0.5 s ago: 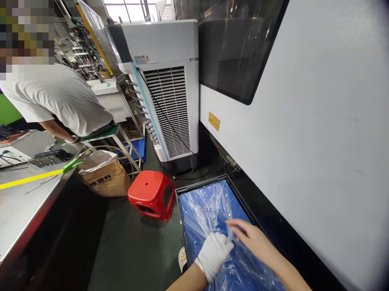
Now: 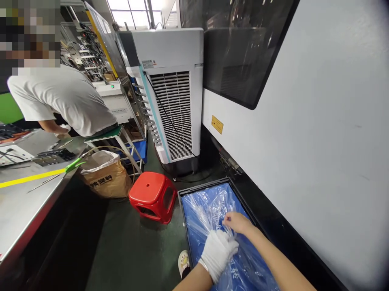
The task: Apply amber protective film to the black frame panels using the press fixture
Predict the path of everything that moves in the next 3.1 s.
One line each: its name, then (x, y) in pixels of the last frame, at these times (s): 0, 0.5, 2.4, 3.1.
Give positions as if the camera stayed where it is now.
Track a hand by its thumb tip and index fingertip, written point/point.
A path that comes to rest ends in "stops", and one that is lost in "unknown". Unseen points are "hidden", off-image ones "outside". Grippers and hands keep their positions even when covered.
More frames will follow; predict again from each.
clear plastic bag: (224, 233) (222, 239) (229, 240) (229, 237)
left hand: (235, 247)/(232, 246) (221, 267)/(223, 269) (239, 235)/(231, 237) (229, 227)/(225, 226)
right hand: (221, 216)/(223, 220) (233, 206)/(232, 212) (239, 236)/(238, 240) (232, 229)/(232, 230)

